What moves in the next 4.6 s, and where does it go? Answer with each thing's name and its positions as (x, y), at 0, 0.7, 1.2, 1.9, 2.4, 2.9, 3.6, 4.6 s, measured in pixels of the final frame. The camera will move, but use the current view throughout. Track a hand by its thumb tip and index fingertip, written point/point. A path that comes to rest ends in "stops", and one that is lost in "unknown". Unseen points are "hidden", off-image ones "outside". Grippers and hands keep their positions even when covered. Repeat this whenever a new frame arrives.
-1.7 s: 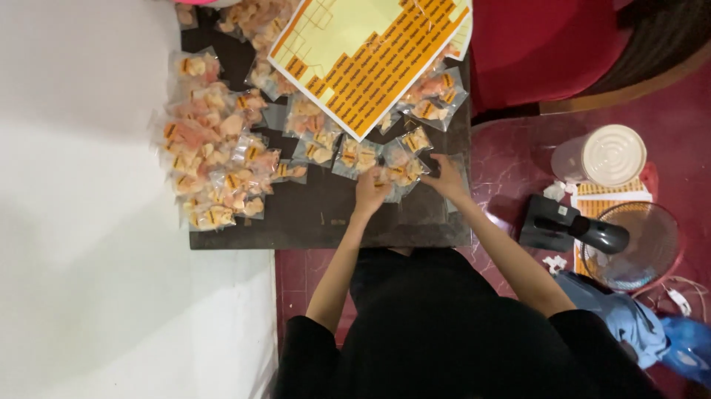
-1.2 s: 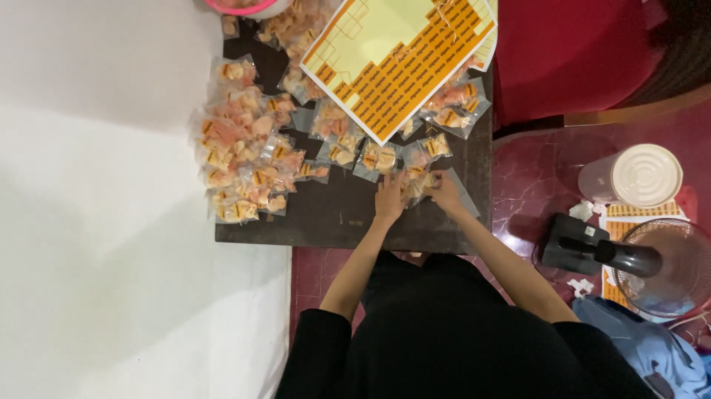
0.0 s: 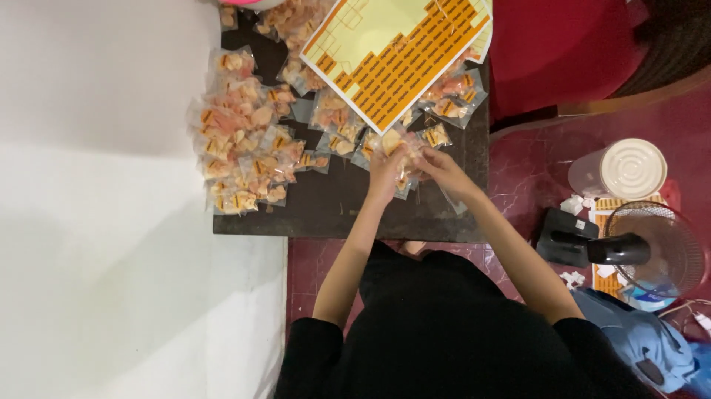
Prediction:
bunch of labeled snack packets: (393, 147) (373, 151) (363, 144) (365, 100) (347, 103) (343, 126) (359, 135) (348, 133)
left hand: (413, 144)/(405, 130) (380, 155)/(376, 147) (371, 144)/(370, 136) (340, 99)/(362, 96) (365, 114)/(358, 99) (359, 126)/(351, 116) (366, 127)/(364, 127) (366, 129)/(374, 109)
right hand: (410, 157)/(407, 158) (388, 180)/(392, 151) (398, 161)/(407, 135) (379, 100)/(386, 85) (359, 116)/(368, 116) (399, 141)/(415, 127) (392, 148)/(418, 145) (351, 119)/(345, 114)

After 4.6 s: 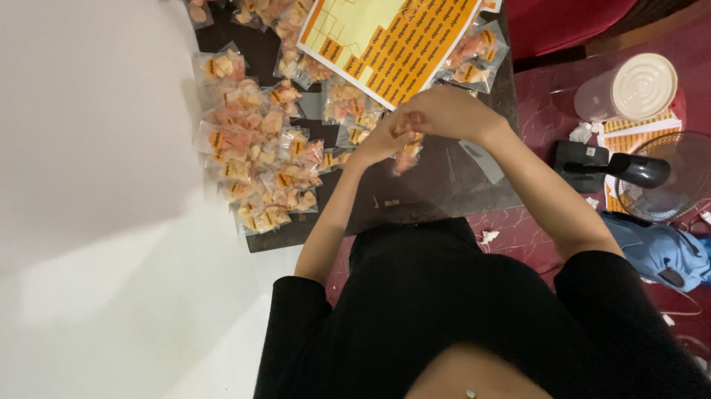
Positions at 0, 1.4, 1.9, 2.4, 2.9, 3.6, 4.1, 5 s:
bunch of labeled snack packets: (404, 142) (310, 131) (299, 153) (257, 116) (239, 93) (240, 105) stops
small labeled snack packet: hidden hidden hidden hidden hidden hidden (249, 73) (255, 47)
left hand: (419, 132)/(421, 106) (301, 152)/(304, 137) (286, 183)/(281, 173) (232, 141)/(222, 141) (185, 95)/(200, 98) (214, 82)/(198, 79) (244, 82)/(235, 64) (243, 97)/(224, 79)
right hand: (412, 130)/(402, 125) (304, 155)/(302, 150) (287, 186)/(285, 178) (246, 131)/(233, 112) (206, 89)/(202, 70) (186, 77)/(204, 85) (260, 71)/(247, 68) (237, 48)/(236, 37)

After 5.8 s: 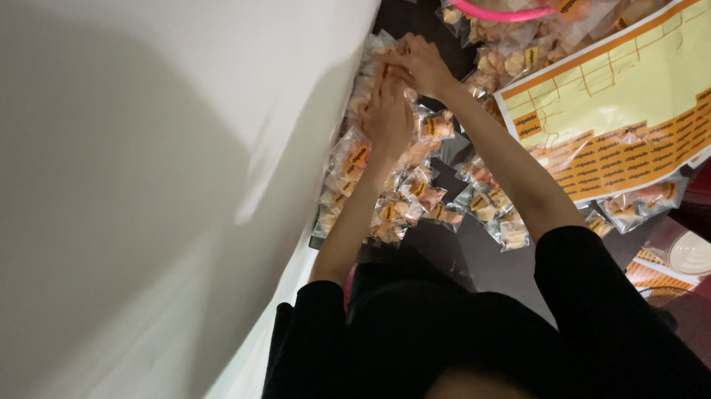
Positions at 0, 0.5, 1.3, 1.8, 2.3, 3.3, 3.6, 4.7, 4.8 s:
orange and yellow sticker sheet: (613, 109) (613, 109) (613, 109) (613, 109) (613, 109) (613, 109) (613, 109) (658, 131) (654, 133)
clear packet of pinkish chips: hidden hidden hidden (483, 170) (483, 228) (516, 322) (558, 320) (524, 169) (525, 171)
left hand: (405, 103)/(406, 87) (428, 123)/(437, 111) (435, 160)/(445, 148) (455, 188)/(470, 177) (459, 237)/(454, 218) (520, 335)/(509, 326) (564, 336)/(546, 297) (546, 153)/(541, 133) (543, 158)/(540, 139)
right hand: (392, 65)/(374, 56) (454, 101)/(434, 94) (442, 130)/(445, 116) (488, 154)/(483, 144) (489, 230)/(499, 221) (520, 331)/(526, 310) (562, 336)/(578, 313) (571, 189)/(554, 190) (577, 169)/(558, 187)

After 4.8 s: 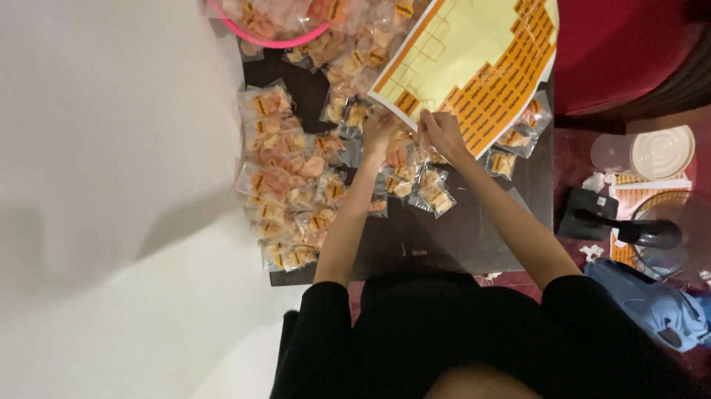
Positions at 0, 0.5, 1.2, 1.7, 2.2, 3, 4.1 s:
orange and yellow sticker sheet: (478, 64) (472, 64) (471, 86) (474, 92) (470, 99) (475, 102) (476, 110)
clear packet of pinkish chips: (398, 135) (398, 141) (408, 189) (419, 199) (414, 185) (418, 190) (421, 197)
orange label sticker: hidden (411, 105) hidden hidden (422, 155) (428, 158) (426, 164)
left hand: (403, 119)/(394, 106) (398, 112)/(397, 113) (409, 159)/(412, 159) (421, 168)/(420, 178) (414, 157)/(411, 148) (418, 161)/(419, 168) (418, 168)/(419, 183)
right hand: (418, 113)/(419, 134) (401, 113)/(403, 101) (412, 159)/(416, 155) (424, 167)/(424, 164) (423, 165)/(421, 153) (422, 167)/(427, 160) (421, 168)/(428, 171)

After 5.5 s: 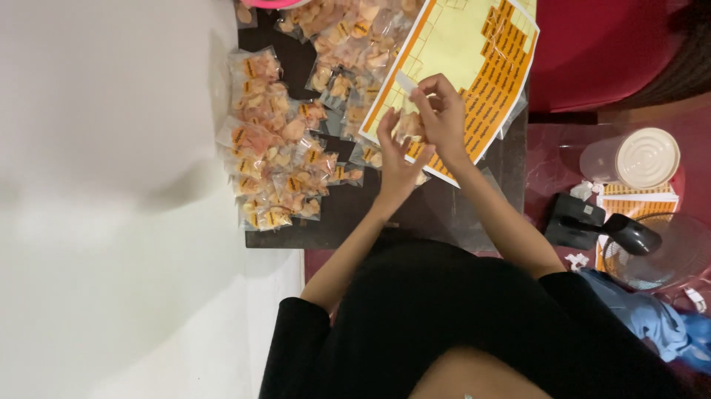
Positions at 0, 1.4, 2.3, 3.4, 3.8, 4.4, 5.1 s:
clear packet of pinkish chips: (410, 124) (379, 174) (365, 192) (363, 195) (363, 195) (374, 186) (348, 160)
orange label sticker: (407, 83) (403, 180) (365, 189) (358, 197) (356, 196) (363, 190) (347, 162)
left hand: (439, 145)/(394, 107) (378, 179)/(375, 160) (374, 194)/(367, 173) (371, 198)/(360, 177) (355, 198)/(359, 181) (364, 195)/(371, 178) (342, 165)/(341, 150)
right hand: (415, 89)/(417, 93) (411, 174)/(418, 170) (376, 181)/(373, 179) (367, 185)/(373, 178) (364, 187)/(371, 179) (374, 178)/(380, 152) (353, 169)/(349, 149)

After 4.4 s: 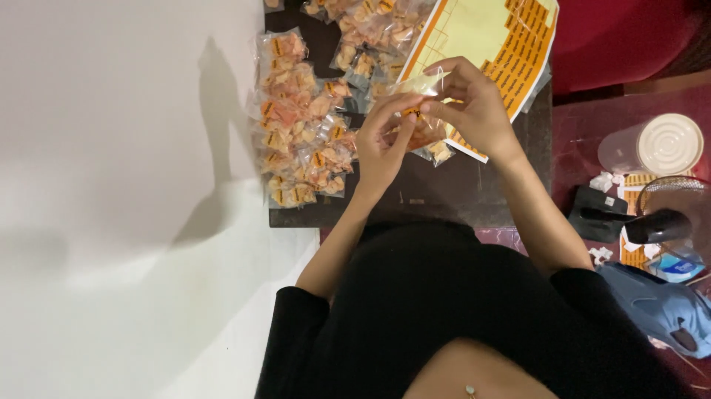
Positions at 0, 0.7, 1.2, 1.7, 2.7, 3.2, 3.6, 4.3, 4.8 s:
orange and yellow sticker sheet: (483, 47) (483, 47) (483, 47) (483, 47) (463, 87) (470, 77) (468, 66) (470, 58) (479, 60)
clear packet of pinkish chips: (420, 113) (386, 105) (340, 124) (316, 137) stops
orange label sticker: (412, 111) (389, 102) (342, 118) (334, 125) (320, 136) stops
orange label sticker: hidden hidden (425, 112) (425, 112) (425, 112) (425, 112) (434, 98) (445, 95) (465, 101)
left hand: (414, 115)/(420, 98) (381, 107)/(380, 94) (331, 131)/(315, 116) (305, 142)/(291, 146) (407, 119)/(407, 121) (423, 107)/(422, 110) (427, 93)/(427, 87) (443, 85)/(443, 87) (446, 99)/(436, 78)
right hand: (419, 106)/(427, 76) (393, 112)/(388, 92) (352, 120)/(347, 107) (316, 125)/(313, 119) (433, 104)/(431, 95) (439, 95)/(438, 85) (432, 85)/(436, 78) (445, 85)/(449, 82) (474, 83)/(473, 88)

